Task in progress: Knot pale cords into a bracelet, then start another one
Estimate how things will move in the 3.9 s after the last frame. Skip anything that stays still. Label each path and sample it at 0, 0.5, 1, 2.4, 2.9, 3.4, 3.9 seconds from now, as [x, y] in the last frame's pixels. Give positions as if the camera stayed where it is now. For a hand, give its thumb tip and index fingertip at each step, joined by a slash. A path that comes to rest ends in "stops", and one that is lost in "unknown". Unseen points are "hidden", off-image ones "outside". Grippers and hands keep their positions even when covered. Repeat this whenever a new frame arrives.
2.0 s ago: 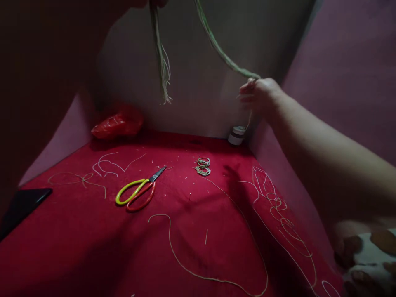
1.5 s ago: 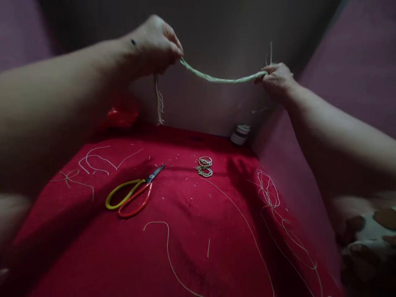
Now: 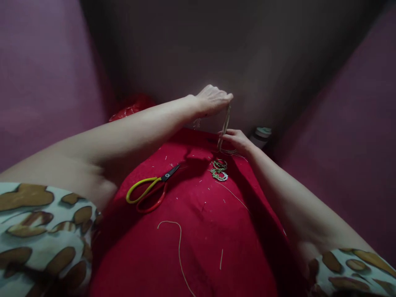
bundle of pale cords: [227, 120] [213, 121] [209, 119] [204, 154] [201, 157] stops
single beige cord: [183, 271] [183, 271] [183, 271] [183, 271] outside outside [233, 237]
left hand: [224, 102]/[226, 102] [203, 104]/[207, 104] [191, 104]/[194, 103] unknown
right hand: [219, 136]/[218, 137] [218, 145]/[215, 143] [225, 144]/[224, 146] [248, 171]/[240, 165] [288, 288]/[278, 281] outside outside/[281, 292]

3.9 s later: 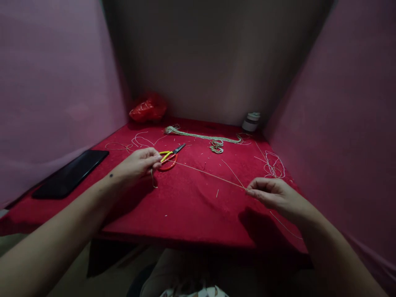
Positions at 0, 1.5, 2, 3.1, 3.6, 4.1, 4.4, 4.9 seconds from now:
single beige cord: [223, 179] [205, 169] [206, 170] [206, 168] stops
single off-white cord: [274, 169] [274, 169] [274, 169] [274, 169] [274, 169] [312, 232] [308, 226] [333, 247]
left hand: [164, 159]/[158, 161] [185, 251]/[185, 246] [188, 278]/[181, 294] [194, 284]/outside unknown
right hand: [247, 191]/[249, 195] [226, 263]/[219, 259] [219, 272]/[215, 278] [210, 257]/[203, 256] [300, 254]/[291, 249] [336, 240]/[331, 239] [340, 207]/[338, 211] outside

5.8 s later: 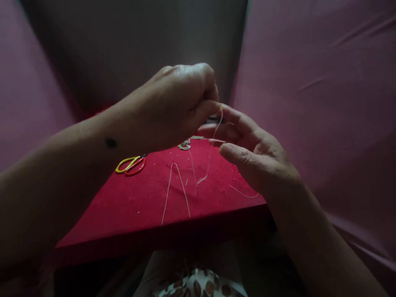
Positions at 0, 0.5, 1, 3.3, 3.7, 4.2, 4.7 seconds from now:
single beige cord: [174, 163] [174, 163] [174, 163] [175, 166] [175, 167] [173, 161] [169, 148]
single off-white cord: [217, 132] [171, 150] [172, 163] [174, 165] [175, 167] [173, 160] [170, 147]
left hand: [212, 105]/[204, 106] [146, 157]/[141, 162] [146, 183]/[142, 188] [175, 165]/[171, 166] [172, 166]/[170, 169] [169, 158]/[170, 163] [168, 146]/[169, 150]
right hand: [222, 145]/[218, 119] [201, 144]/[199, 148] [201, 173]/[199, 173] unknown

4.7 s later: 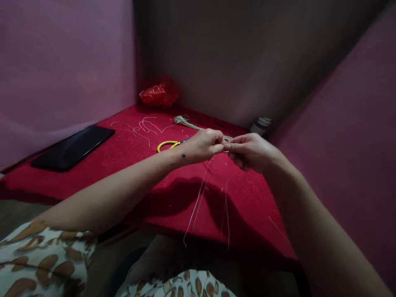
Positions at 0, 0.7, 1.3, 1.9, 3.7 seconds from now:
single beige cord: [225, 149] [262, 107] [280, 92] [281, 93] [271, 101]
single off-white cord: [223, 148] [254, 92] [270, 80] [262, 84] [265, 97]
left hand: [224, 147]/[223, 151] [262, 144]/[264, 143] [252, 161]/[243, 169] [238, 162]/[237, 168] [238, 163]/[238, 172]
right hand: [223, 146]/[230, 153] [267, 63]/[271, 64] [293, 32]/[310, 24] [298, 30]/[311, 29] [300, 47]/[304, 43]

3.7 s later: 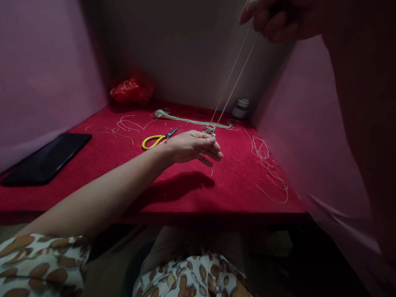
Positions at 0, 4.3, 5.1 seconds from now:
left hand: [217, 141]/[219, 150] [207, 168]/[213, 165] [269, 6]/[266, 19]

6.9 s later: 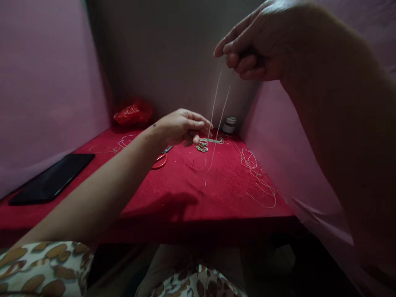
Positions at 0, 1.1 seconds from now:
left hand: [206, 126]/[213, 128] [201, 169]/[205, 169]

